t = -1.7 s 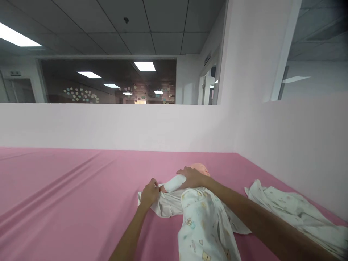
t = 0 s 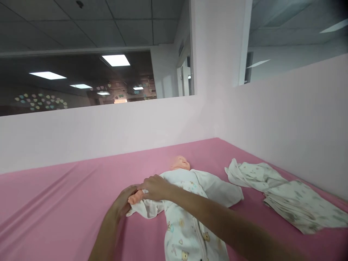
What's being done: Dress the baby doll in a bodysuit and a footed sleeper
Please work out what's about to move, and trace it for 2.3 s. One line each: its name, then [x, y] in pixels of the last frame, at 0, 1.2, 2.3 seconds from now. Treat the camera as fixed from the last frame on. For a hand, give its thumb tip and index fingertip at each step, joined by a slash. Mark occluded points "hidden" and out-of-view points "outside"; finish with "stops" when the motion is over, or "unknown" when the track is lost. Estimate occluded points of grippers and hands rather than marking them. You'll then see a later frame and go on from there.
cream baby top with printed sleeves: hidden [226, 191] [221, 197]
right hand: [141, 196]/[139, 192] [254, 159]/[254, 164] [231, 181]/[234, 185]

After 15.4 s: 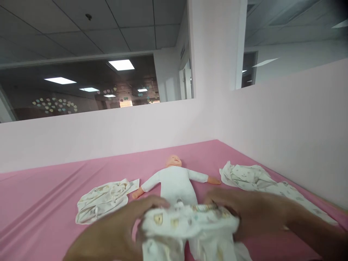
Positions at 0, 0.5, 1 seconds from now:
bear-print baby pants: [189, 232] [190, 190] [184, 186]
left hand: outside/[165, 210] [175, 156]/[176, 157] [162, 144]/[154, 144]
right hand: [218, 240]/[215, 219] [207, 148]/[204, 151] [204, 141]/[206, 144]

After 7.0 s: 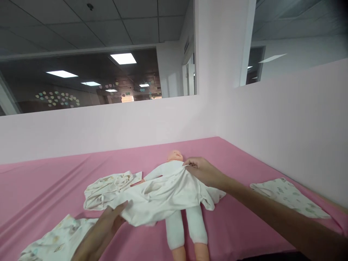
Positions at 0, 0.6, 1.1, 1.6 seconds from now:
white wrap top with green print: [166, 196] [169, 238] [146, 241] [143, 225]
left hand: [131, 202]/[128, 206] [159, 228]/[155, 228] unknown
right hand: [187, 169]/[185, 174] [173, 215]/[161, 222] [194, 214]/[206, 215] [174, 180]/[189, 177]

